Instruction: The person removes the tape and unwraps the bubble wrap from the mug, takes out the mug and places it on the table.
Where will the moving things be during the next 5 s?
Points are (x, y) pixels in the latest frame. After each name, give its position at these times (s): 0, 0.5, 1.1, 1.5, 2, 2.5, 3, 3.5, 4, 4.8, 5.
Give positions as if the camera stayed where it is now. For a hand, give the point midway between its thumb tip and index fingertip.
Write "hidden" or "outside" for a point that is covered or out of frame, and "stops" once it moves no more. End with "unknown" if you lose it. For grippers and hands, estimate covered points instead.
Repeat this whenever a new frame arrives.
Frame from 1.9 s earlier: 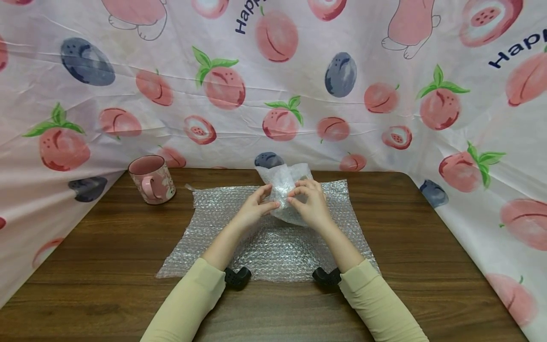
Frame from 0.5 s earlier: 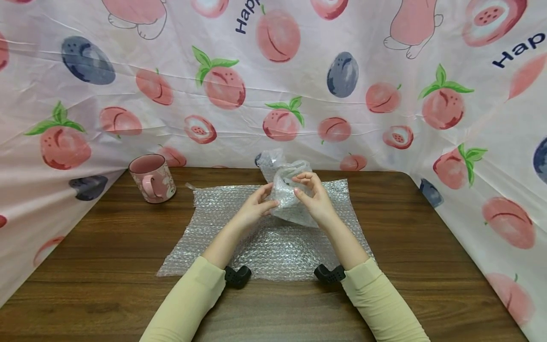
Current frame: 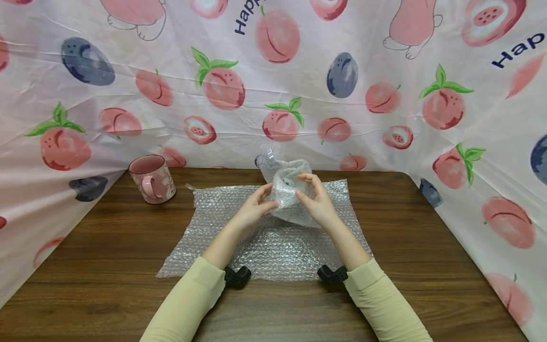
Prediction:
clear bubble wrap sheet: (291, 191) (293, 191) (295, 192) (296, 192) (299, 192) (303, 193) (305, 193) (306, 192) stops
right hand: (288, 184) (294, 184) (296, 188) (300, 185) (311, 180) (326, 184) (329, 183) (334, 183) (335, 191) (331, 203) (330, 206)

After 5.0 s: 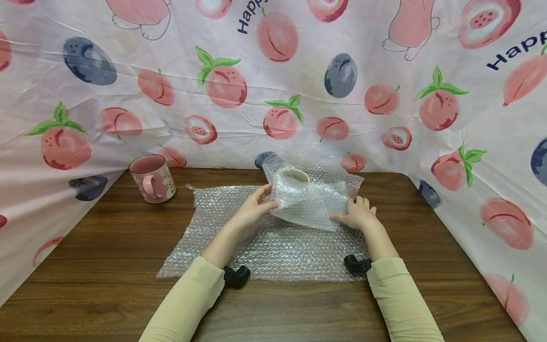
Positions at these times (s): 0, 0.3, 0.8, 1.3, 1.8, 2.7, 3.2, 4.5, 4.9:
left hand: (267, 192) (267, 192) (266, 192) (266, 191) (271, 192) (276, 208) (280, 207) (292, 216) (286, 213)

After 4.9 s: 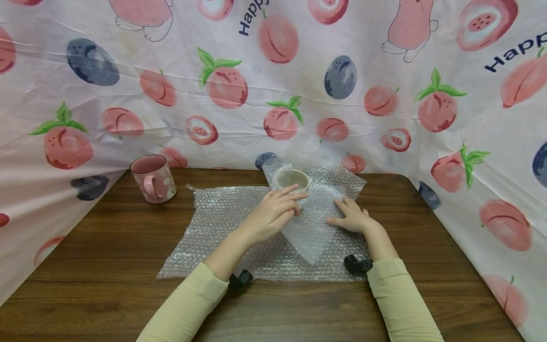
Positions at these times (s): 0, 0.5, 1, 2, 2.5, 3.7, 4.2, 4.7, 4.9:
clear bubble wrap sheet: (313, 200) (312, 200) (313, 200) (312, 198) (310, 197) (299, 201) (294, 204) (287, 209) (286, 209)
left hand: (286, 213) (288, 216) (283, 213) (274, 203) (264, 196) (235, 215) (231, 225) (224, 223) (222, 227)

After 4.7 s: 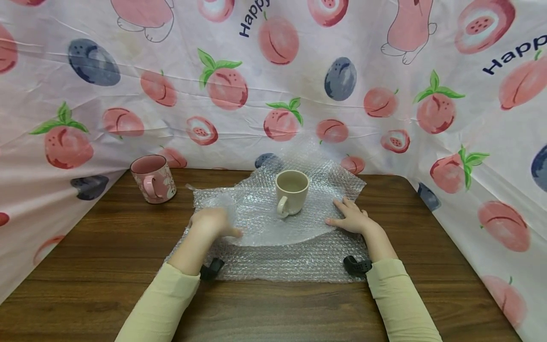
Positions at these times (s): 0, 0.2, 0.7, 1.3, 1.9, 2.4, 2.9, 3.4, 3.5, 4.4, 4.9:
clear bubble wrap sheet: (286, 209) (286, 210) (284, 214) (282, 217) stops
left hand: (224, 224) (222, 228) (229, 233) (236, 234) (238, 236) (238, 233) (241, 221) (252, 206) (255, 204) (268, 201) (272, 207)

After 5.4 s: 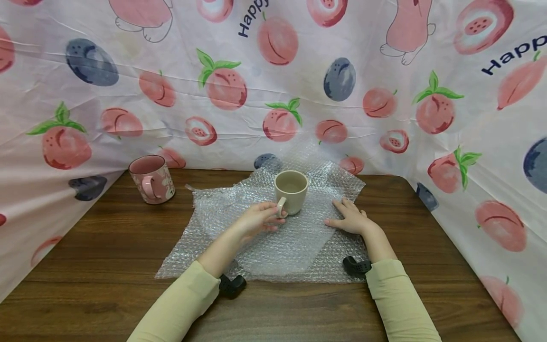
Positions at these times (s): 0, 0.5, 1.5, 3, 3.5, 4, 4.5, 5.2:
beige ceramic mug: (291, 192) (290, 192) (289, 192) (286, 188) (281, 182) (274, 179) (265, 175) (248, 169)
left hand: (272, 209) (273, 210) (272, 209) (266, 202) (260, 196) (254, 192) (246, 188) (228, 182)

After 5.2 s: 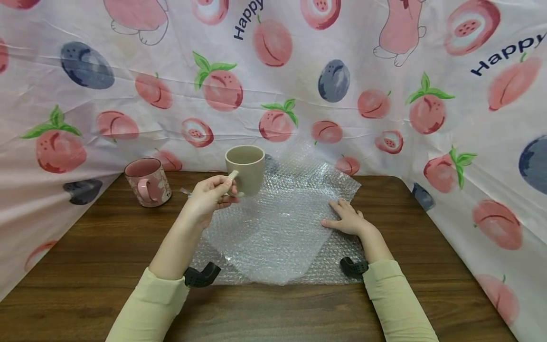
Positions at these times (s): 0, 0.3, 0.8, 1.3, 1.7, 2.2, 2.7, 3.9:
beige ceramic mug: (245, 170) (237, 166) (219, 159) (196, 152) (181, 150) (161, 147) (137, 148) hidden
left hand: (226, 183) (218, 179) (203, 171) (182, 165) (166, 163) (146, 159) (121, 159) unknown

